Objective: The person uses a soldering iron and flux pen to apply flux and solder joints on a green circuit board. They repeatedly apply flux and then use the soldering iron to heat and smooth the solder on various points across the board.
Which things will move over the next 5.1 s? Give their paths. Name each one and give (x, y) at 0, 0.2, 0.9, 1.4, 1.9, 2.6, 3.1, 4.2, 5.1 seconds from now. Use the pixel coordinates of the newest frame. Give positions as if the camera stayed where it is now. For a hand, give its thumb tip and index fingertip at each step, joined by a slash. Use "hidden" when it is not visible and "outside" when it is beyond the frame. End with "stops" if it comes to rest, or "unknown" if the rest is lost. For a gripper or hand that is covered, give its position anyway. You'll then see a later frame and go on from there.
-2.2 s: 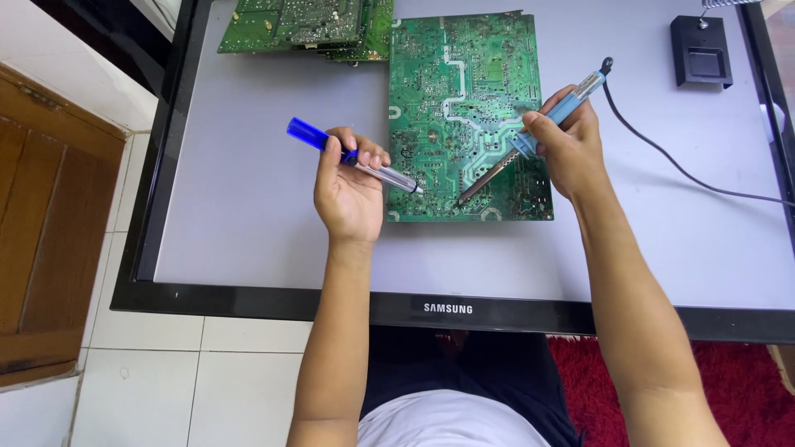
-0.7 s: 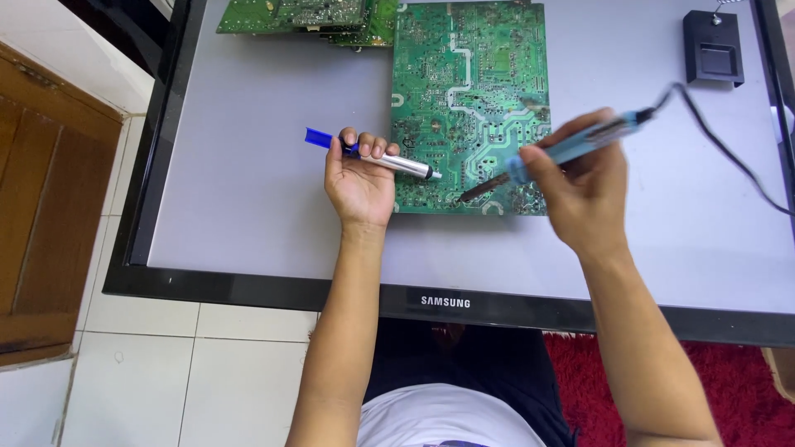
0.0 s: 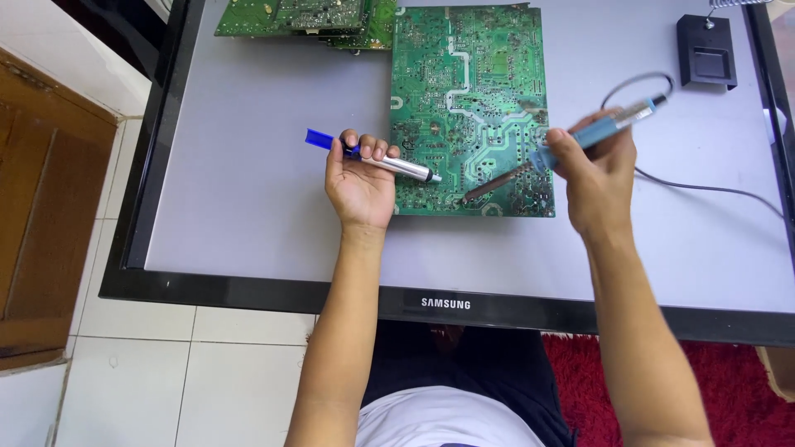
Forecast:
light blue soldering iron: (553, 154) (560, 167) (527, 122) (492, 109) (480, 125) (535, 147) (550, 149) (516, 166) (535, 142)
right hand: (552, 130)/(578, 128) (565, 146)/(586, 152) (512, 90)/(538, 80) (484, 73)/(502, 68) (464, 102)/(479, 88) (525, 126)/(556, 115) (554, 123)/(575, 124) (497, 170)/(511, 154) (520, 129)/(544, 128)

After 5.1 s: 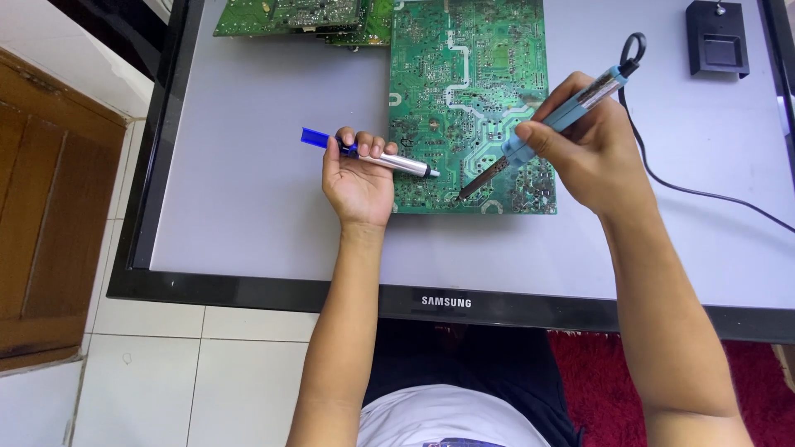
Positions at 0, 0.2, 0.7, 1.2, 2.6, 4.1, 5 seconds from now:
light blue soldering iron: (532, 139) (544, 145) (539, 149) (540, 132) (539, 147) (511, 127) (469, 139)
blue and silver pen-shaped desoldering pump: (369, 154) (368, 154) (369, 155) (362, 152) (401, 163) (341, 162) (347, 157)
left hand: (333, 138)/(348, 147) (332, 138)/(347, 148) (330, 139)/(347, 146) (331, 128)/(352, 138) (388, 144)/(403, 157) (301, 147)/(346, 166) (339, 144)/(353, 149)
right hand: (516, 126)/(542, 124) (535, 125)/(562, 127) (523, 130)/(546, 128) (530, 114)/(552, 110) (530, 131)/(550, 127) (491, 109)/(515, 106) (447, 145)/(461, 135)

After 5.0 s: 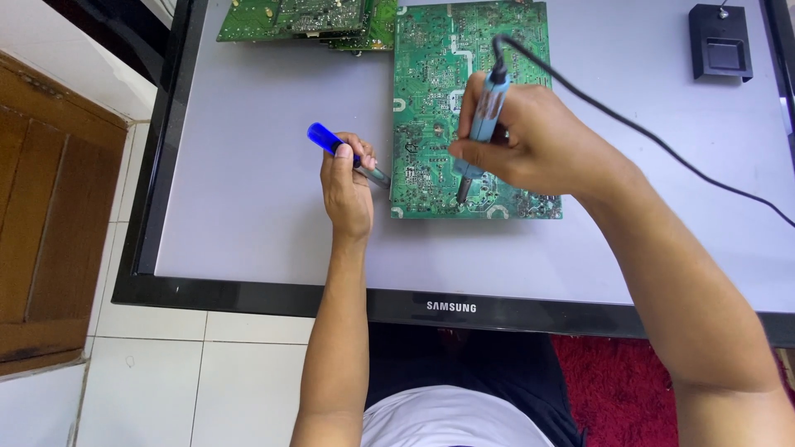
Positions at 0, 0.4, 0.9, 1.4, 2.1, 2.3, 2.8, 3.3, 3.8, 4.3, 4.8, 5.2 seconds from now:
light blue soldering iron: (476, 144) (445, 162) (450, 164) (514, 154) (545, 133) (523, 119) (512, 162) (583, 173) (575, 197) stops
blue and silver pen-shaped desoldering pump: (353, 161) (319, 159) (333, 161) (343, 162) (375, 164) (374, 165) (369, 166) stops
left hand: (345, 149)/(359, 154) (287, 149)/(306, 155) (303, 150)/(321, 156) (315, 149)/(335, 156) (353, 147)/(371, 154) (350, 150)/(369, 157) (347, 152)/(365, 160) (347, 153)/(366, 161) (346, 154)/(364, 161) stops
right hand: (454, 150)/(468, 140) (430, 192)/(440, 177) (428, 191)/(438, 175) (494, 149)/(517, 145) (536, 118)/(560, 112) (506, 109)/(526, 100) (498, 177)/(504, 171) (588, 160)/(603, 162) (580, 183)/(595, 187) (586, 186)/(602, 190) (593, 178)/(605, 193) (595, 173)/(604, 187)

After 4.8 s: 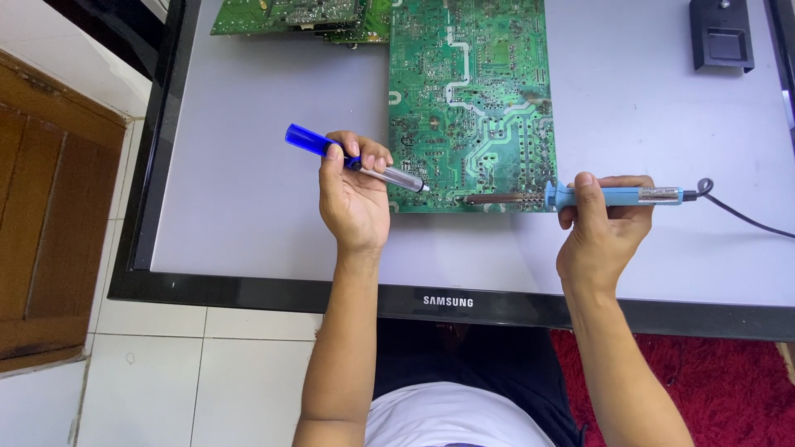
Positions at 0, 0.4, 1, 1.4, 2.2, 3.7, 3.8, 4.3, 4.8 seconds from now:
light blue soldering iron: (571, 196) (570, 193) (570, 188) (570, 181) (569, 159) (520, 174) (516, 177) (530, 150) (519, 158)
blue and silver pen-shaped desoldering pump: (358, 163) (358, 162) (363, 166) (369, 168) (384, 168) (387, 160) (386, 161) (398, 168) (395, 167)
left hand: (334, 149)/(352, 156) (333, 149)/(352, 156) (343, 151)/(362, 158) (352, 152)/(370, 163) (367, 153)/(384, 162) (370, 144)/(388, 155) (368, 146)/(385, 157) (383, 153)/(400, 164) (378, 152)/(395, 161)
right hand: (589, 174)/(601, 189) (591, 169)/(600, 183) (592, 164)/(603, 178) (593, 156)/(604, 168) (587, 131)/(601, 137) (504, 179)/(519, 169) (497, 185)/(512, 172) (514, 148)/(533, 140) (503, 164)/(514, 156)

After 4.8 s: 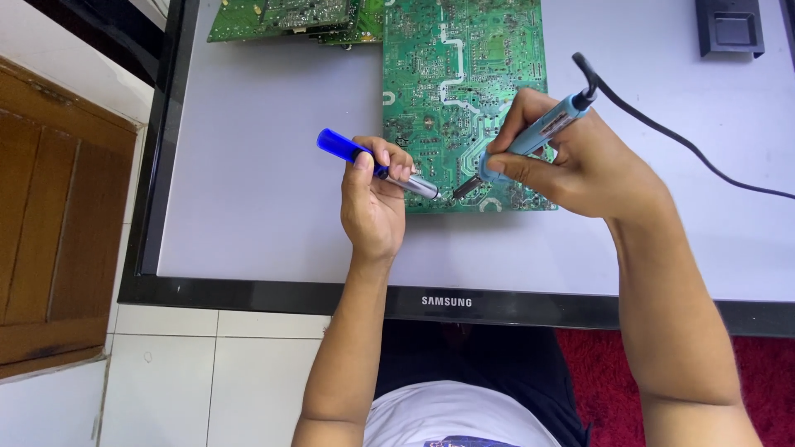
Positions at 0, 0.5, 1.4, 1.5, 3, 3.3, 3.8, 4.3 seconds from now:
light blue soldering iron: (507, 156) (533, 141) (602, 144) (606, 143) (572, 161) (569, 162) (553, 167) (563, 144)
blue and silver pen-shaped desoldering pump: (383, 170) (390, 170) (429, 157) (429, 153) (308, 156) (343, 167) (314, 162) (329, 160)
left hand: (365, 156)/(383, 164) (374, 156)/(392, 167) (454, 161)/(455, 161) (453, 154)/(457, 156) (272, 144)/(292, 150) (290, 153)/(322, 161) (273, 148)/(311, 158) (288, 145)/(324, 152)
right hand: (491, 163)/(501, 155) (521, 129)/(544, 126) (616, 119)/(629, 125) (622, 114)/(638, 122) (571, 140)/(599, 139) (573, 142)/(600, 142) (548, 157)/(574, 150) (559, 120)/(587, 127)

